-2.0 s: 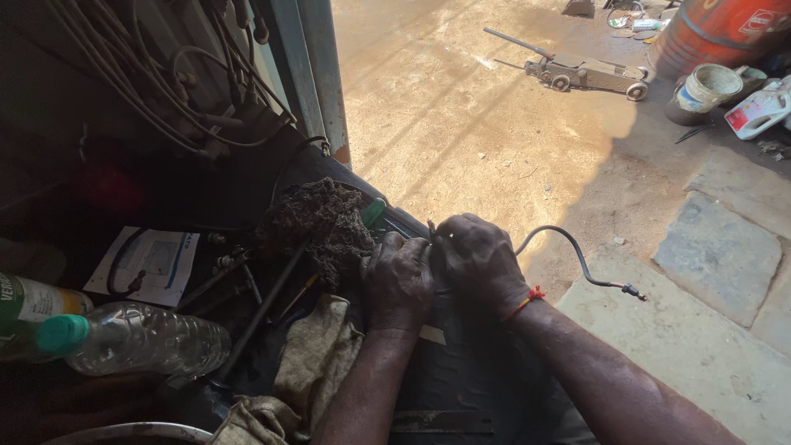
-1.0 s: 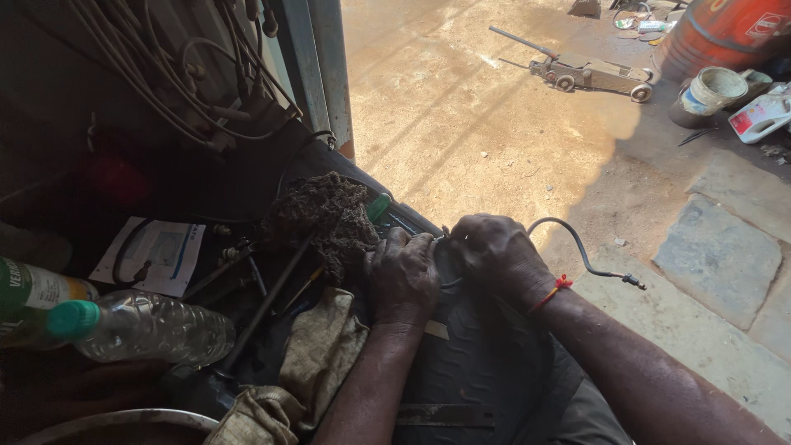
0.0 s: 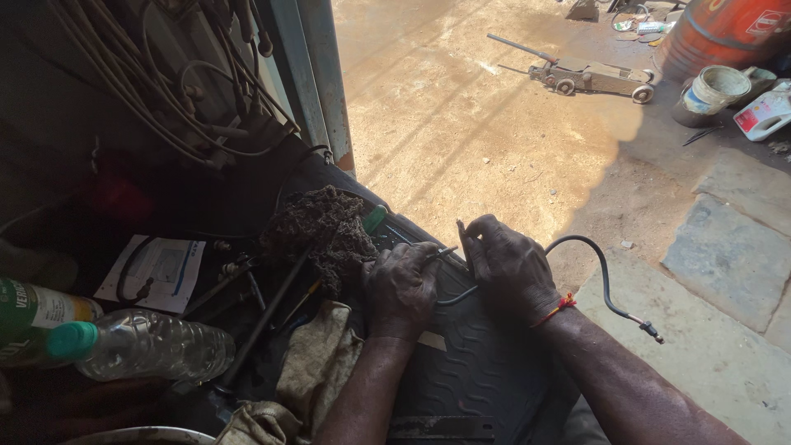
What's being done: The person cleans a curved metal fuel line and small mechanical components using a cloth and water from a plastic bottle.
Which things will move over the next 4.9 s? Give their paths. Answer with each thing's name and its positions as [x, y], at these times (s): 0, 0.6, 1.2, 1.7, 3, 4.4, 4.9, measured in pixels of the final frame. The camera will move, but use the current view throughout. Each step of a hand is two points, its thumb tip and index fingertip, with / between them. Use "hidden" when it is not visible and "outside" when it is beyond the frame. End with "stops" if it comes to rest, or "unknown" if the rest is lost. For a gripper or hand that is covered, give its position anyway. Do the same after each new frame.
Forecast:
curved metal fuel line: [555, 242] [549, 241] [541, 237] stops
folded dark piece of emery cloth: [465, 244] [459, 241] [457, 240] [441, 232] hidden [452, 237] [456, 238]
right hand: [465, 238]/[468, 234] [461, 238]/[468, 235] [457, 233]/[466, 234] [446, 231]/[448, 229] [436, 257]/[442, 251] [457, 229]/[460, 230] [461, 233]/[460, 225]

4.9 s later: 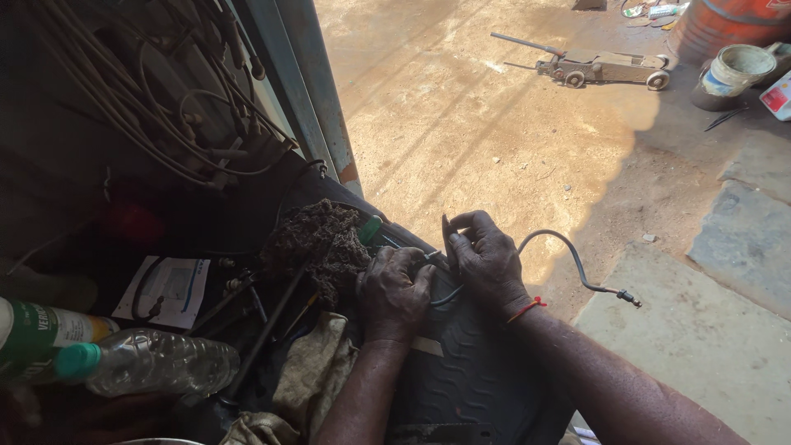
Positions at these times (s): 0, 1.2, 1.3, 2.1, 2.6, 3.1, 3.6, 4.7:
curved metal fuel line: [529, 236] [533, 234] [533, 234] [526, 237] [528, 234] [526, 236] [527, 237] [489, 273]
folded dark piece of emery cloth: [449, 240] [427, 235] [422, 242] hidden hidden hidden [444, 251] [476, 243]
right hand: [453, 234]/[452, 226] [434, 236]/[431, 227] [431, 237]/[427, 230] [443, 264]/[448, 265] [441, 257]/[443, 252] [437, 256]/[443, 255] [454, 252]/[449, 248] [486, 240]/[482, 238]

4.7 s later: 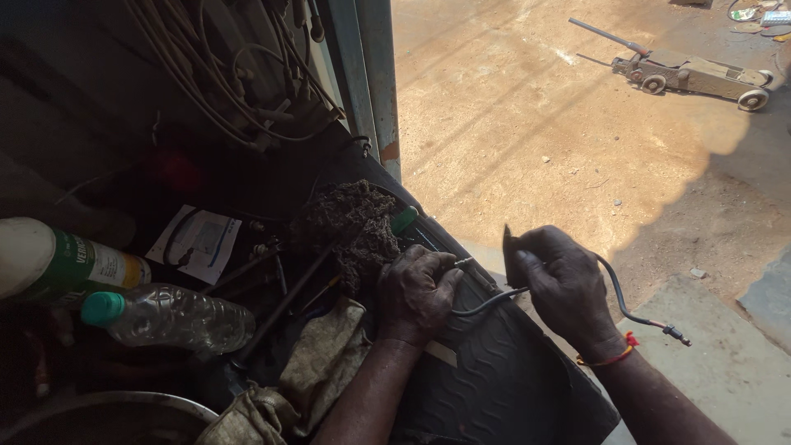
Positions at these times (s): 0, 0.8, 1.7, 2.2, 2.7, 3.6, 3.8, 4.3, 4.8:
curved metal fuel line: [519, 290] [512, 290] [567, 254] [563, 255] [566, 255] [569, 254] [575, 256] [513, 284] [554, 263]
folded dark piece of emery cloth: [512, 256] [530, 257] [468, 268] [463, 267] [462, 265] [459, 249] [470, 253] [505, 250] [570, 234]
left hand: [458, 271]/[454, 263] [454, 268]/[452, 265] [455, 268]/[452, 261] [453, 267]/[449, 263] [454, 266]/[450, 264] [454, 263]/[448, 265] [454, 265]/[449, 264] [453, 265]/[449, 249] [454, 255]/[449, 248]
right hand: [523, 256]/[519, 252] [538, 251]/[532, 249] [481, 263]/[483, 262] [474, 264]/[476, 262] [475, 263]/[478, 260] [465, 246]/[469, 244] [483, 250]/[485, 252] [514, 244]/[512, 242] [579, 226]/[580, 225]

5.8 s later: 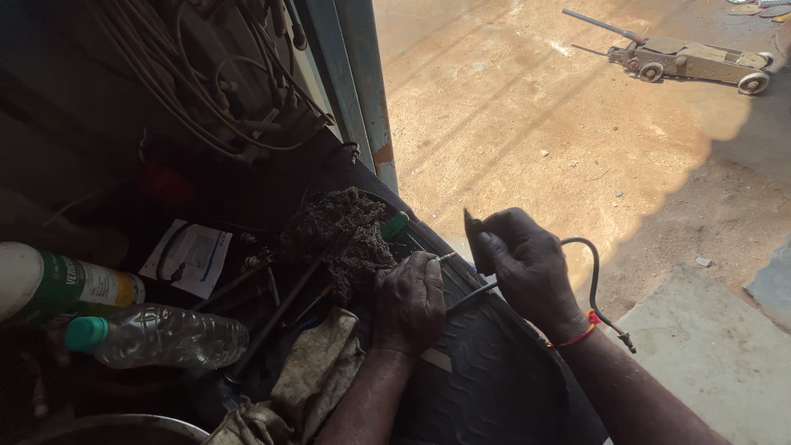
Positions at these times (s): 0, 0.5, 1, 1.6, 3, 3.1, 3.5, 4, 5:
curved metal fuel line: [567, 241] [556, 254] [552, 256] [556, 253] [545, 258] stops
folded dark piece of emery cloth: [476, 241] [454, 264] [448, 267] [461, 262] [442, 263] [453, 258] [442, 259] [443, 254] [440, 263]
right hand: [481, 234]/[478, 233] [461, 268]/[468, 266] [456, 276]/[461, 273] [468, 262]/[473, 260] [448, 268]/[455, 268] [459, 263]/[465, 261] [449, 270]/[456, 270] [444, 260]/[452, 258] [443, 268]/[454, 266]

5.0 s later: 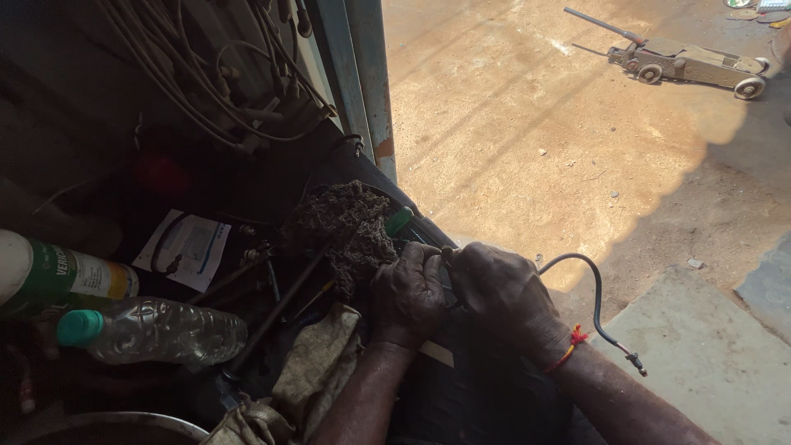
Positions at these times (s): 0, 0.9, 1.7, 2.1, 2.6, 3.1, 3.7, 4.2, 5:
curved metal fuel line: [556, 260] [554, 255] [569, 253] [559, 257] [572, 254] [559, 256] [570, 257] [571, 255] [555, 256]
folded dark piece of emery cloth: [447, 260] [448, 242] [479, 259] [449, 228] [470, 238] [462, 254] [468, 237] [468, 235] [442, 232]
right hand: [451, 265]/[462, 263] [452, 239]/[459, 242] [483, 258]/[485, 260] [456, 226]/[461, 227] [474, 232]/[476, 236] [468, 253]/[472, 250] [469, 234]/[475, 235] [472, 233]/[478, 237] [445, 237]/[451, 235]

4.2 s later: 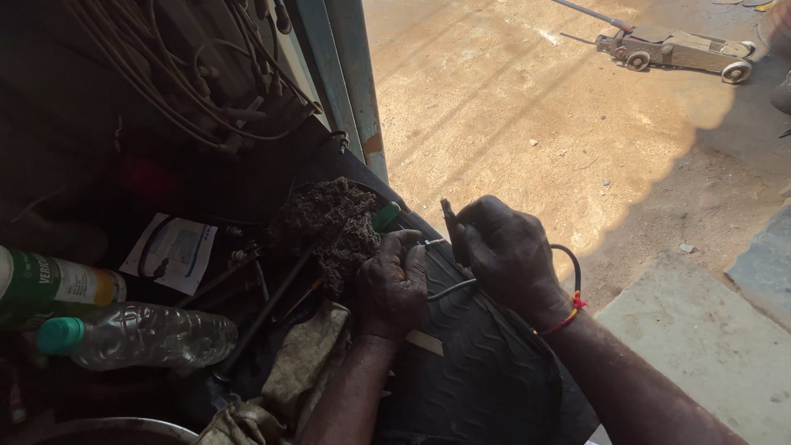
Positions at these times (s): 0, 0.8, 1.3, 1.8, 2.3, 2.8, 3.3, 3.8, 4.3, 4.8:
curved metal fuel line: [556, 246] [541, 248] [536, 252] [544, 251] [547, 255] [537, 261] [536, 260] [527, 267] [540, 265] [538, 268]
folded dark piece of emery cloth: [454, 230] [427, 229] [450, 400] stops
clear plastic water bottle with green cap: [142, 337] [142, 337] [142, 337] [142, 337] [142, 337] [142, 337] [126, 338] [495, 210] [530, 208] [521, 207]
left hand: [418, 248]/[415, 239] [419, 247]/[415, 247] [417, 243]/[415, 246] [415, 247]/[414, 249] [418, 245]/[420, 248] [414, 244]/[414, 228] [420, 245]/[429, 241] [421, 249]/[427, 238] [433, 248]/[429, 238] [437, 252]/[429, 243]
right hand: [456, 229]/[462, 232] [428, 234]/[435, 231] [445, 337]/[445, 328] [438, 251]/[433, 245] [440, 251]/[432, 247] [272, 328]/[265, 276] [136, 380]/[136, 301] [487, 238]/[452, 167] [523, 240]/[480, 182] [513, 238]/[465, 188]

